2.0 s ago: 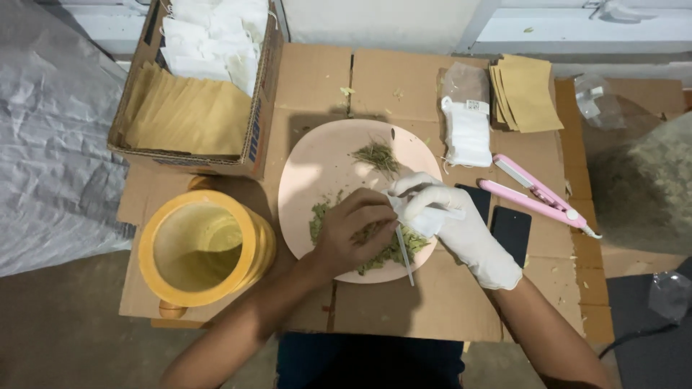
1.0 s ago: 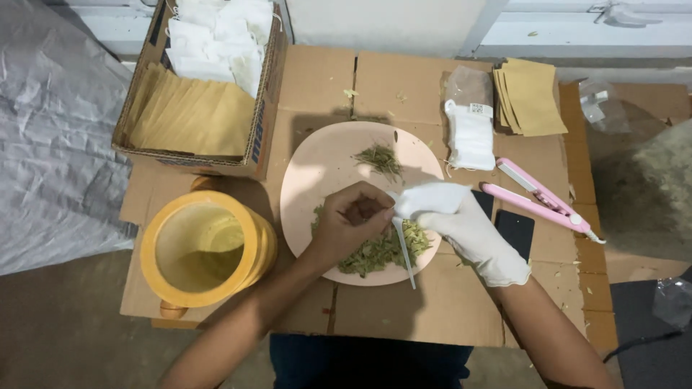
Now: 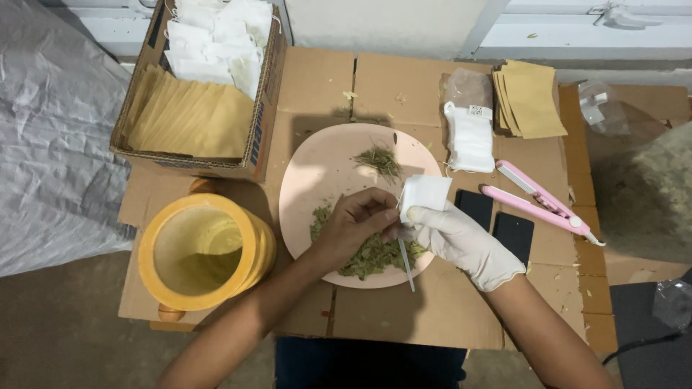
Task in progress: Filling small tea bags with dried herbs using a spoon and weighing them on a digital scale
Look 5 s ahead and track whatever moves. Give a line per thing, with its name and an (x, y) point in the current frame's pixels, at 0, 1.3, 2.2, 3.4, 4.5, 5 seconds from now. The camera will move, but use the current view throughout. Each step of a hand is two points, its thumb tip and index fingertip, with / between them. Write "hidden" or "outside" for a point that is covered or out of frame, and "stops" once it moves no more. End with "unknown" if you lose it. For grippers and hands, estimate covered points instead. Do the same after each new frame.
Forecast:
small white tea bag: (424, 197) (391, 225) (399, 209) (407, 222) (394, 231) (379, 222)
left hand: (390, 209)/(398, 212) (385, 200)/(383, 201) (388, 204)/(392, 202) (399, 215)/(402, 215) (401, 220)/(401, 216) (389, 210)/(387, 206)
right hand: (398, 208)/(398, 194) (402, 211)/(398, 209) (418, 200)/(415, 194) (416, 209)/(405, 214) (423, 197)/(416, 190) (464, 173)/(458, 184)

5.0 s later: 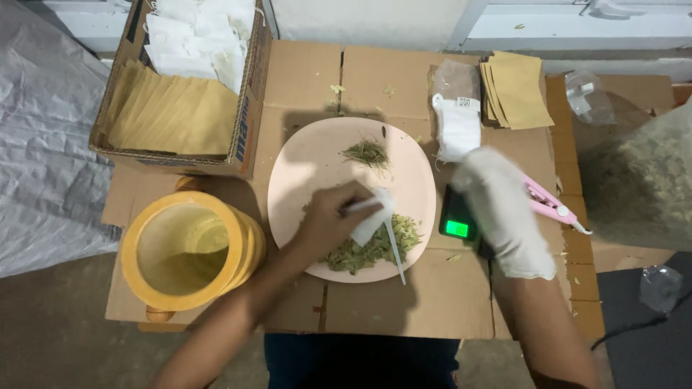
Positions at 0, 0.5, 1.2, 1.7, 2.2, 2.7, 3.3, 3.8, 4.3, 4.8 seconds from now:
small white tea bag: (371, 218) (379, 231) (384, 200) (384, 177) (380, 185) (371, 194) (378, 188) (380, 189) (382, 192) (387, 184)
left hand: (380, 206)/(378, 202) (386, 207)/(379, 204) (378, 201)/(354, 198) (376, 195)/(374, 207) (384, 208)/(381, 209) (386, 215)/(387, 211) (383, 216)/(383, 213) (387, 221)/(391, 210) (396, 230)/(399, 223) (382, 224)/(387, 215)
right hand: (454, 168)/(448, 179) (391, 222)/(395, 214) (401, 205)/(405, 203) (383, 218)/(387, 205) (390, 215)/(392, 203) (393, 211)/(392, 202) (398, 210)/(389, 196) (398, 209)/(393, 202) (407, 222)/(402, 203) (394, 199)/(403, 205)

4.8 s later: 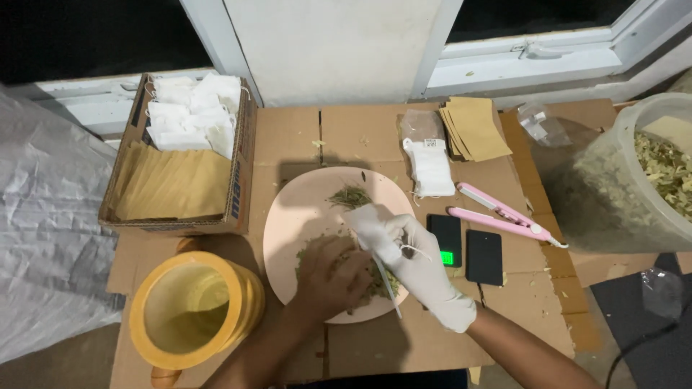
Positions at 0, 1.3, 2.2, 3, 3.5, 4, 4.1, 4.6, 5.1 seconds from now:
small white tea bag: (365, 226) (385, 270) (391, 274) (393, 272) hidden hidden hidden hidden (393, 262)
left hand: (367, 264)/(369, 255) (378, 264)/(396, 241) (386, 274)/(397, 250) (400, 282)/(401, 256) (394, 270)/(404, 262) stops
right hand: (374, 239)/(384, 243) (370, 267)/(358, 232) (365, 267)/(350, 249) (370, 263)/(353, 232) (371, 264)/(350, 238) (377, 231)/(371, 233) (378, 229)/(376, 234) (375, 235)/(362, 231) (368, 260)/(355, 227)

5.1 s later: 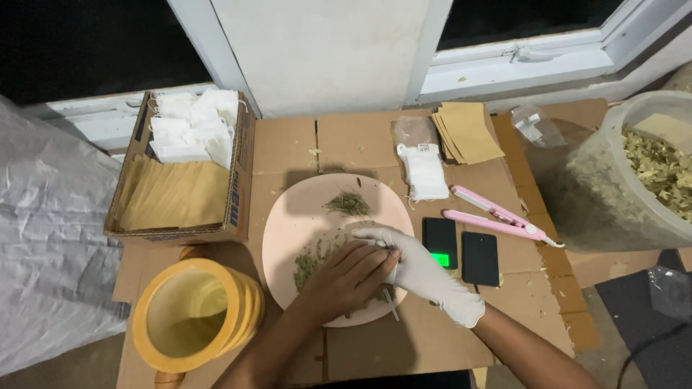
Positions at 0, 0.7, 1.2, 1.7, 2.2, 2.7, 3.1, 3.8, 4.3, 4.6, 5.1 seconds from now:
small white tea bag: (387, 259) (376, 263) (382, 247) (380, 242) (377, 240) (352, 240) (347, 236) (335, 243) (338, 258) (341, 260) (345, 257)
white plastic spoon: (388, 297) (388, 297) (388, 297) (388, 297) (388, 297) (371, 283) (366, 267) (377, 249) (381, 260) (369, 255) (373, 249)
left hand: (390, 268)/(396, 255) (382, 273)/(384, 239) (380, 261)/(381, 233) (374, 252)/(373, 229) (371, 252)/(373, 225) (356, 241)/(345, 210) (355, 239)/(341, 209) (357, 245)/(341, 209) (351, 265)/(344, 230) (355, 265)/(346, 229) (356, 262)/(349, 228)
right hand: (364, 258)/(351, 226) (365, 261)/(362, 257) (375, 251)/(375, 248) (370, 248)/(366, 233) (372, 244)/(368, 221) (376, 281)/(390, 266) (374, 267)/(387, 253) (408, 242)/(405, 233) (413, 245)/(420, 245) (391, 245)/(396, 240) (397, 247)/(405, 245)

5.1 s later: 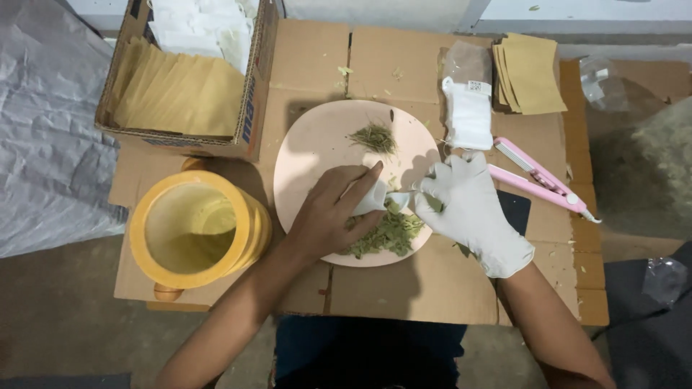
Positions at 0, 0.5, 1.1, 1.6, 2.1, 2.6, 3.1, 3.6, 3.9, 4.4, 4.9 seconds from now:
small white tea bag: (371, 199) (367, 190) (368, 191) (364, 189) (371, 194) (373, 198) (370, 190) (351, 187) (354, 181) (363, 186) (361, 190)
white plastic spoon: (414, 194) (418, 178) (421, 180) (438, 172) (428, 178) (410, 189) (377, 191) (424, 153) (409, 166) (402, 185) (405, 191)
left hand: (381, 207)/(382, 167) (375, 203)/(378, 158) (375, 202)/(379, 158) (377, 203)/(369, 152) (381, 212)/(375, 158) (382, 211)/(382, 166) (379, 206)/(370, 160) (372, 204)/(339, 142) (374, 199)/(338, 133) (382, 206)/(351, 141) (379, 207)/(366, 160)
right hand: (423, 196)/(432, 196) (424, 186)/(428, 187) (427, 184)/(432, 185) (441, 173)/(442, 173) (433, 184)/(434, 185) (419, 186)/(426, 188) (409, 173)/(410, 184) (437, 148)/(460, 154) (419, 164)/(430, 166) (406, 187)/(418, 190) (412, 190)/(421, 194)

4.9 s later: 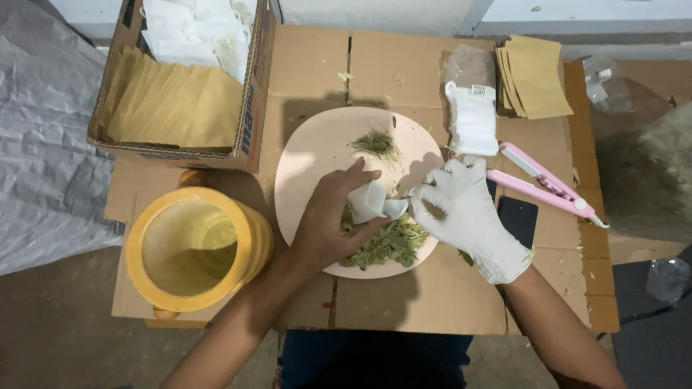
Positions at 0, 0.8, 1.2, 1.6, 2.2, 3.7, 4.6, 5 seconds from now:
white plastic spoon: (411, 201) (411, 198) (420, 186) (420, 189) (427, 187) (407, 189) (393, 198) (398, 195)
left hand: (385, 219)/(372, 172) (386, 217)/(373, 170) (384, 219)/(375, 172) (384, 218)/(373, 169) (385, 219)/(372, 166) (386, 220)/(368, 163) (381, 210)/(349, 144) (377, 207)/(342, 141)
right hand: (418, 199)/(427, 202) (418, 199)/(421, 200) (425, 191)/(428, 190) (425, 195)/(430, 195) (431, 188)/(435, 192) (433, 188)/(438, 190) (396, 197)/(410, 202) (406, 198)/(412, 198)

